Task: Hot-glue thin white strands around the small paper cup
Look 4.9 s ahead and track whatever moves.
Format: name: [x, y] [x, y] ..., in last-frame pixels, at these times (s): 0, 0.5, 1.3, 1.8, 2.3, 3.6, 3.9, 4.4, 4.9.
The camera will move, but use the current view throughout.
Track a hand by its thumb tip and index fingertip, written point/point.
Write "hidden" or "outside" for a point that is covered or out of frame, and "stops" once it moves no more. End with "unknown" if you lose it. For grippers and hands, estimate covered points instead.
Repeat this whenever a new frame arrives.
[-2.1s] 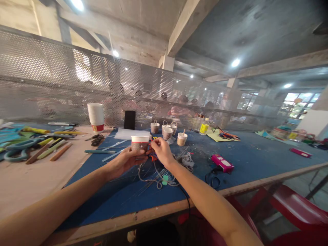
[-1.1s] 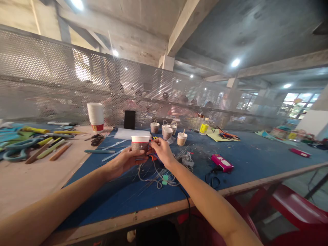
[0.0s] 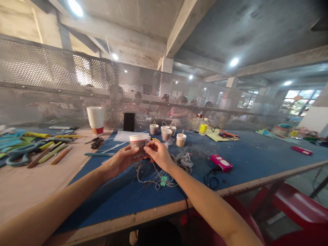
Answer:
small paper cup wrapped in cord: [138, 145] [140, 146] [133, 141] [131, 140] [123, 144] [127, 147] stops
thin whitish cord: [139, 178] [140, 179] [151, 167] [153, 169] [145, 168] [143, 173] stops
blue hot glue gun: [149, 156] [149, 156] [149, 156] [153, 155] hidden [146, 146] stops
left hand: [140, 148]/[146, 143] [139, 148]/[146, 148] [133, 144]/[137, 141] [131, 143]/[134, 142] [122, 148]/[130, 144] [126, 150]/[133, 149] stops
right hand: [145, 148]/[147, 147] [142, 154]/[141, 153] [146, 149]/[146, 155] [152, 158]/[160, 160] unknown

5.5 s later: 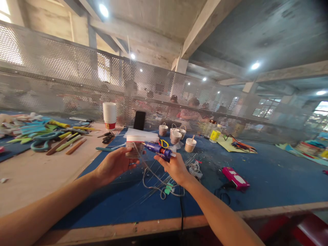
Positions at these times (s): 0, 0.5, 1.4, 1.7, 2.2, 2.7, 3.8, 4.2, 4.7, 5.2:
small paper cup wrapped in cord: [135, 146] [135, 146] [138, 147] [138, 148] [140, 149] [141, 150] [143, 151] stops
thin whitish cord: [151, 176] [151, 176] [144, 180] [144, 180] stops
blue hot glue gun: [159, 150] [169, 142] [153, 158] stops
left hand: [133, 149]/[142, 146] [132, 149]/[141, 146] [139, 152]/[145, 147] [138, 152]/[145, 147] [139, 153]/[147, 148] [140, 154]/[148, 150] [141, 154]/[148, 151] [145, 158]/[149, 152] stops
right hand: [156, 159]/[157, 158] [167, 145]/[167, 149] [147, 155]/[149, 156] [148, 152]/[149, 156] [153, 149]/[152, 154] stops

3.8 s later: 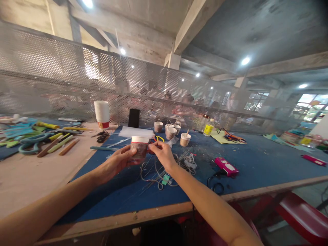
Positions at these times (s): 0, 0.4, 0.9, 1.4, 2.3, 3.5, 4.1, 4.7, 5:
small paper cup wrapped in cord: [139, 147] [139, 148] [138, 148] [138, 149] [129, 143] [131, 144] stops
blue hot glue gun: [151, 153] [151, 153] [151, 153] [151, 153] [151, 153] [159, 134] [154, 147] stops
left hand: [138, 150]/[144, 147] [142, 154]/[145, 147] [142, 154]/[146, 147] [141, 154]/[146, 147] [131, 148]/[134, 144] [132, 149]/[137, 144] stops
right hand: [149, 145]/[150, 149] [148, 146]/[149, 150] [148, 146]/[149, 151] [147, 146]/[149, 151] [153, 148]/[154, 149] [160, 141]/[159, 143] [153, 154]/[152, 152] [152, 154]/[155, 153] [153, 153]/[156, 153]

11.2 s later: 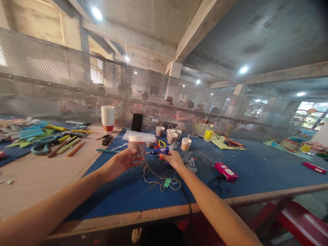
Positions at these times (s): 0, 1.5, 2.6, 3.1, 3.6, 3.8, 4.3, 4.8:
left hand: [136, 151]/[142, 149] [142, 155]/[147, 150] [143, 157]/[147, 152] stops
right hand: [160, 155]/[165, 160] [149, 147]/[148, 151] stops

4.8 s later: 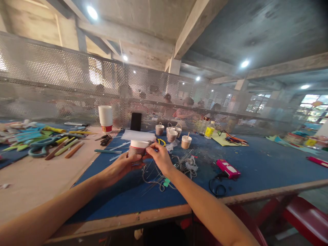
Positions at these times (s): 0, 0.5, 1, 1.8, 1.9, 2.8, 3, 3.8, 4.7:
thin whitish cord: [143, 177] [144, 177] [144, 177] [144, 177] [144, 177] [149, 170] [149, 170] [148, 170] [148, 173]
blue hot glue gun: hidden hidden hidden hidden hidden [162, 156] [163, 156] [175, 135] [156, 151]
left hand: [143, 156]/[147, 151] [142, 157]/[147, 152] [142, 157]/[147, 153] [140, 153]/[145, 149] [139, 153]/[144, 148] [135, 152]/[138, 148] [135, 152]/[138, 148] [134, 151]/[138, 147] [137, 151]/[140, 146]
right hand: [146, 148]/[148, 151] [146, 148]/[149, 152] [146, 148]/[149, 151] [144, 153]/[145, 151] [143, 154]/[144, 151] [165, 158]/[171, 161] [166, 159]/[172, 164] [172, 142]/[173, 140] [153, 157]/[155, 157]

